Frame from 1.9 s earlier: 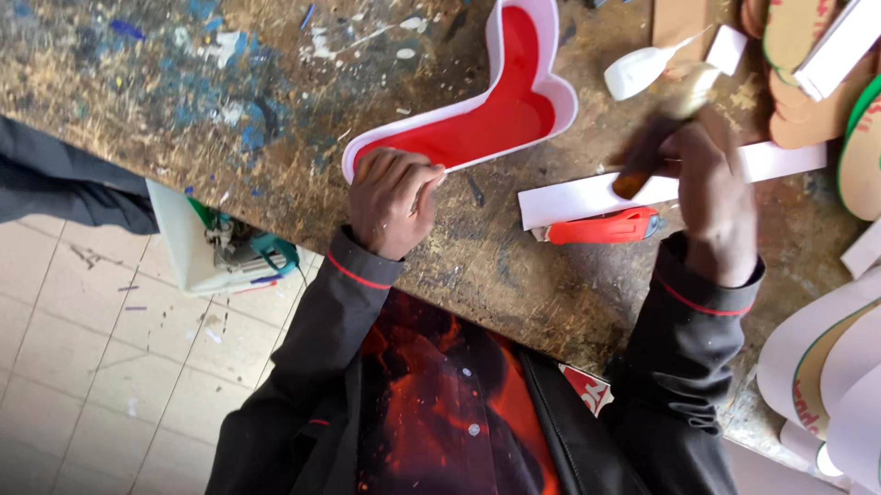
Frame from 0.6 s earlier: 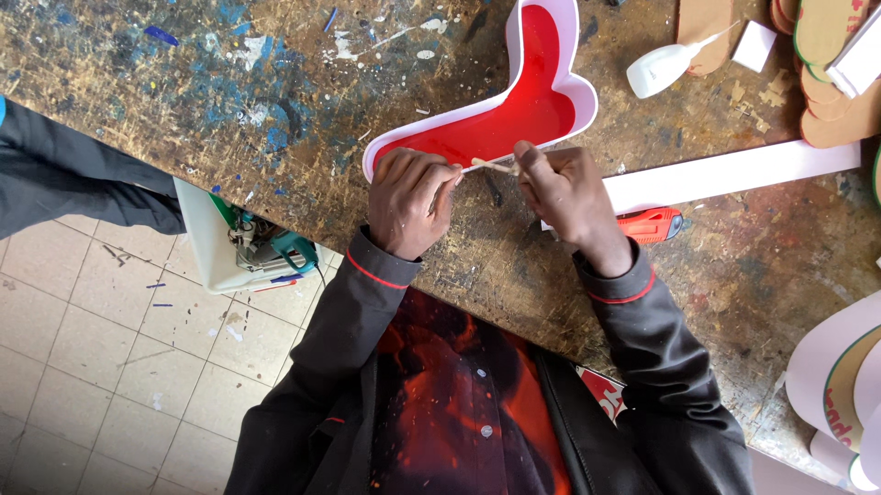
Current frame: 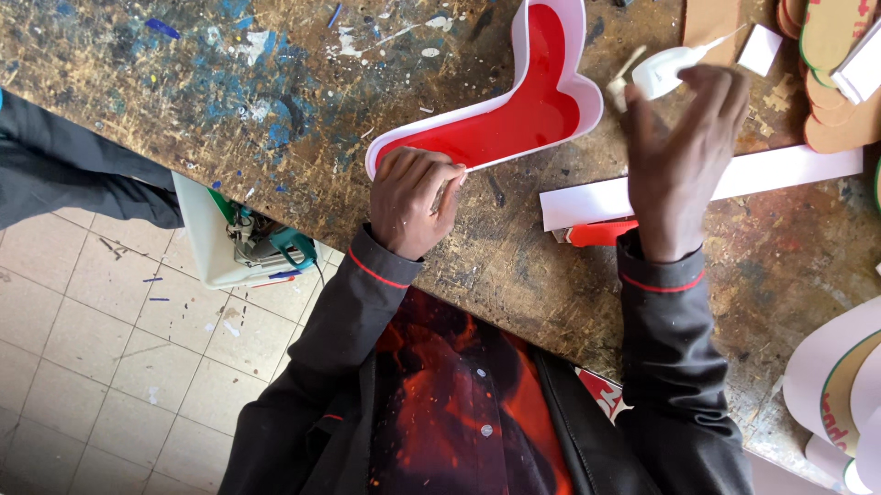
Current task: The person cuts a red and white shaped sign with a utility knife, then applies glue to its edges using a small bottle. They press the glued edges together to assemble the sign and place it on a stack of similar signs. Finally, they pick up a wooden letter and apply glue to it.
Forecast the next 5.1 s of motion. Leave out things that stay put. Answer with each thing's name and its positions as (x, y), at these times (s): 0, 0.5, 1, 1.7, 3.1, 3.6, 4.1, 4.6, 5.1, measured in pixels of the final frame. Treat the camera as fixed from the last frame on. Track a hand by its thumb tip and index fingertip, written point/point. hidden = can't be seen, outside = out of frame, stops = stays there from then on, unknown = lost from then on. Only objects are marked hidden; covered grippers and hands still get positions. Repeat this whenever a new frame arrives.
red and white letter r sign: (520, 121) (519, 104) (521, 106) (523, 103) (518, 112) (512, 119) (520, 121) (522, 84) (619, 49)
brown spray bottle: (626, 99) (647, 131) stops
left hand: (457, 174)/(457, 177) (459, 174)/(461, 169) (458, 173)/(464, 169) (460, 170)/(464, 176) (460, 166)/(462, 177) (451, 168)/(457, 182) (465, 186)/(439, 140) (431, 174)/(407, 124) (489, 169)/(533, 179)
right hand: (616, 96)/(655, 87) (491, 159)/(492, 159) (493, 162)/(490, 161) (490, 159)/(488, 163) (488, 160)/(484, 162) (484, 160)/(486, 167) (501, 184)/(498, 160) (505, 244)/(492, 230) (580, 212)/(570, 163)

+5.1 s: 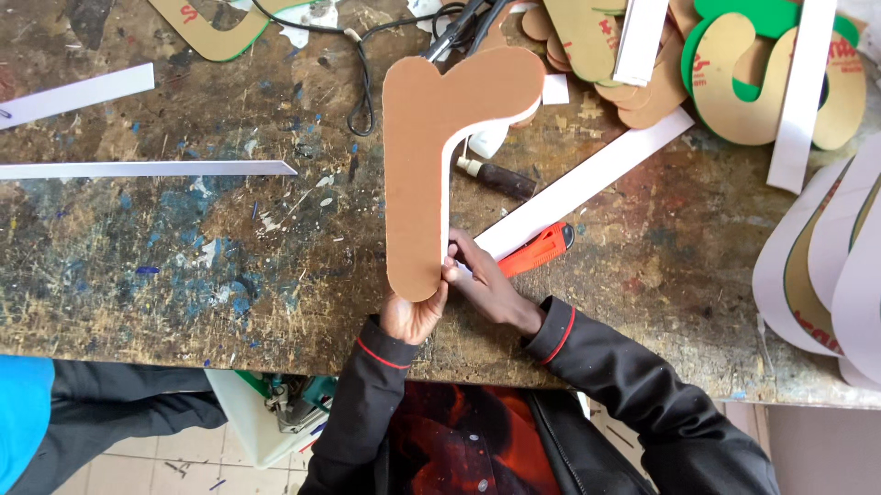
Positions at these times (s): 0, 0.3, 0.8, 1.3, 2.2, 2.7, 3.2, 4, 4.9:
red and white letter r sign: (429, 144) (422, 147) (420, 145) (517, 244) (480, 197) (560, 203) (867, 143) outside outside
left hand: (404, 258)/(443, 249) (416, 267)/(450, 252) (411, 264)/(451, 254) (381, 237)/(433, 236) (409, 263)/(440, 252) (503, 276)/(482, 242) (561, 329)/(561, 314) (539, 324)/(539, 299) (575, 190)/(578, 178)
right hand: (443, 261)/(426, 231) (435, 270)/(436, 248) (433, 274)/(438, 251) (445, 291)/(437, 235) (451, 287)/(453, 264) (531, 271)/(519, 241) (766, 300)/outside outside (585, 173)/(568, 170)

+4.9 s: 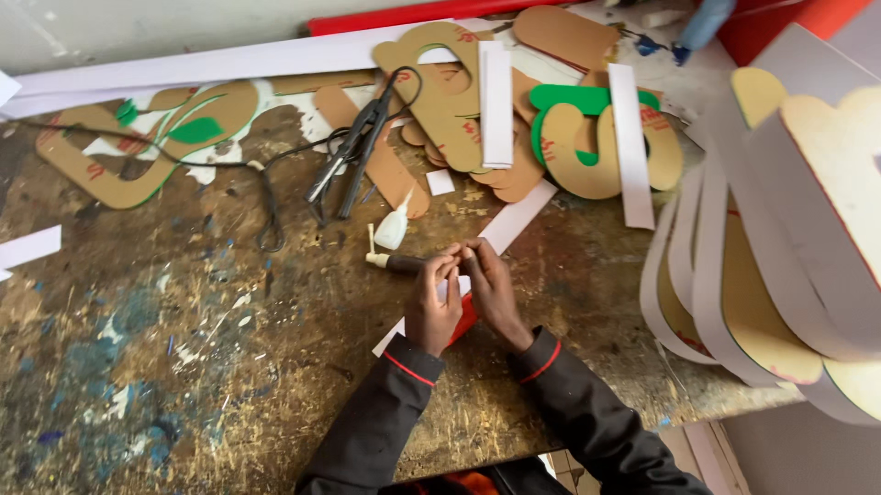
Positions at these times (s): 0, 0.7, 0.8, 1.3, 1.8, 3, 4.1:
brown spray bottle: (401, 263) (401, 263) (401, 263) (455, 231) (472, 211) stops
orange utility knife: (464, 319) (464, 319) (464, 319) (464, 319) (449, 329) (278, 254) hidden
left hand: (459, 267)/(458, 257) (448, 279)/(448, 263) (422, 256)/(417, 242) (369, 225)/(358, 220) (457, 318)/(436, 282) (268, 254)/(278, 244) (447, 294)/(444, 289)
right hand: (469, 249)/(455, 249) (457, 240)/(450, 241) (439, 247)/(438, 236) (459, 249)/(467, 221) (464, 232)/(468, 230) (403, 313)/(398, 303) (430, 303)/(430, 286)

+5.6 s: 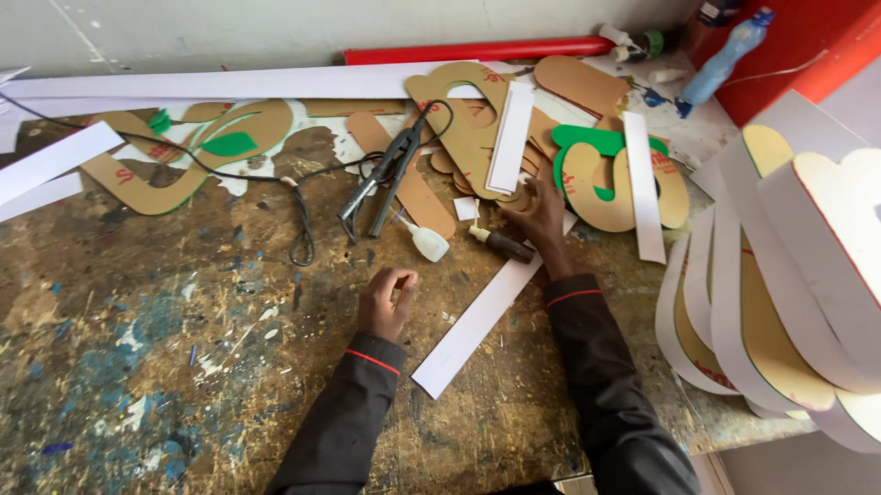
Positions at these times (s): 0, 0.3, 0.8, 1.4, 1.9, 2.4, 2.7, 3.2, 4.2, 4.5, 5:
black corded hair straightener: (385, 173) (385, 173) (385, 173) (385, 173) (385, 173) (385, 173) (385, 173) (392, 168) (396, 155) (389, 154) (196, 239)
tan and green letter e cutout: (619, 187) (619, 187) (623, 181) (609, 170) (575, 171) (583, 161) (609, 156) stops
green letter cutout: (589, 139) (589, 139) (592, 137) (579, 126) (534, 142) (542, 136) (569, 130) (569, 128) (562, 128) (556, 129) (563, 133)
white plastic strip: (643, 186) (643, 186) (643, 186) (632, 170) (594, 163) (604, 156) (638, 131) stops
left hand: (414, 276)/(416, 273) (415, 275)/(416, 274) (417, 277)/(417, 277) (417, 278)/(417, 279) (417, 278)/(417, 278) (416, 279)/(417, 279) (386, 264)/(385, 260) (387, 228)/(343, 193) (400, 186)/(373, 162) (395, 171)/(374, 156) (181, 213)/(187, 227)
right hand: (499, 207)/(527, 173) (499, 207)/(526, 181) (557, 196)/(592, 180) (556, 190)/(580, 183) (532, 205)/(554, 197) (549, 190)/(575, 183) (603, 195)/(610, 186) (603, 191)/(608, 184) (599, 191)/(605, 183) stops

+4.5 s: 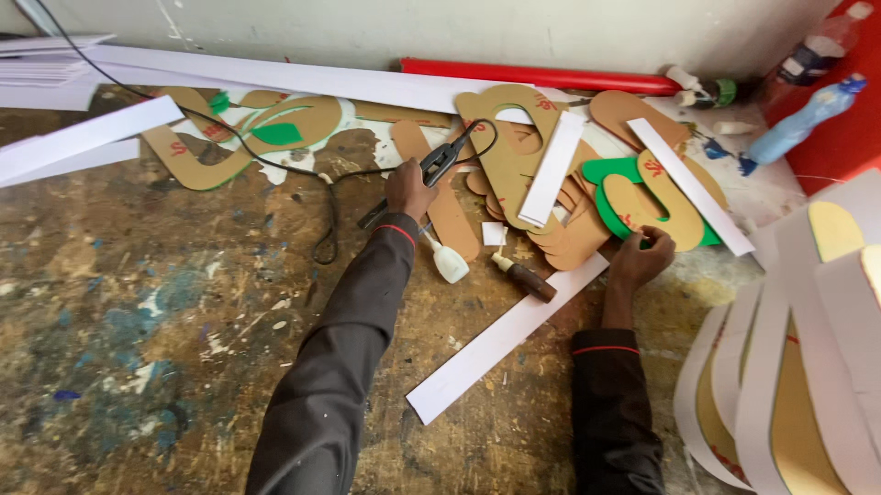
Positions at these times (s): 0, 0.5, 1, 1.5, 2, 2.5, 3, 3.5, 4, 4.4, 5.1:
black corded hair straightener: (434, 168) (236, 223) (191, 264) (165, 290) (267, 299) (297, 225) (315, 186) (312, 195) stops
short white plastic strips: (552, 169) (552, 169) (552, 169) (552, 169) (552, 169) (552, 169) (552, 169) (552, 169) (574, 162) (573, 164) (568, 167)
left hand: (436, 185)/(419, 167) (228, 195)/(232, 207) (176, 249)/(161, 247) (133, 264)/(153, 260) (233, 250)/(273, 276) (230, 213)/(250, 214) (299, 201)/(298, 198) (316, 214)/(313, 209) (320, 214)/(317, 211) (320, 213)/(318, 210) (327, 214)/(314, 208)
right hand: (643, 235)/(651, 230) (643, 237)/(650, 235) (641, 241)/(646, 238) (638, 241)/(639, 236) (639, 242)/(640, 237) (636, 240)/(641, 236) (616, 222)/(620, 215) (528, 230)/(536, 202) (558, 211)/(568, 192) (557, 212)/(568, 196) (549, 216)/(572, 196)

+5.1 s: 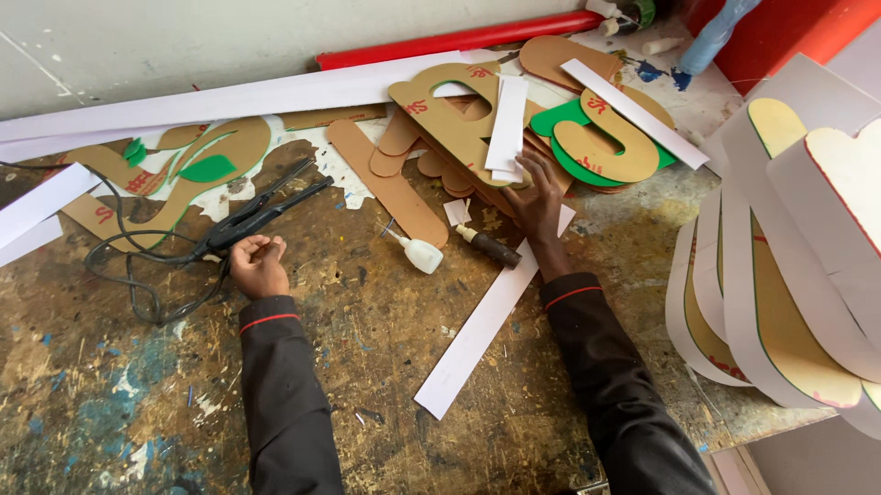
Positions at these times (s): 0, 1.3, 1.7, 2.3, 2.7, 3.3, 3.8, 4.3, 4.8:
tan paper-backed letter a cutouts: (454, 117) (463, 141) stops
short white plastic strips: (507, 127) (499, 109) stops
paper-backed red letter h: (475, 172) (523, 120) (346, 148) (242, 231) (220, 230) (235, 224) (229, 233) (238, 238) (254, 238)
left hand: (278, 239)/(262, 238) (300, 248)/(296, 248) (284, 269)/(332, 235) (177, 319)/(217, 281) (194, 316)/(231, 267) (201, 333)/(235, 275) (197, 320)/(222, 276) (203, 316)/(220, 273) (183, 321)/(217, 283)
right hand: (502, 181)/(518, 155) (601, 69)/(605, 89) (494, 178)/(483, 167) (359, 277)/(372, 260) (240, 376)/(256, 350) (265, 337)/(272, 337) (282, 340)/(285, 329) (289, 349)/(293, 348) (272, 348)/(298, 357)

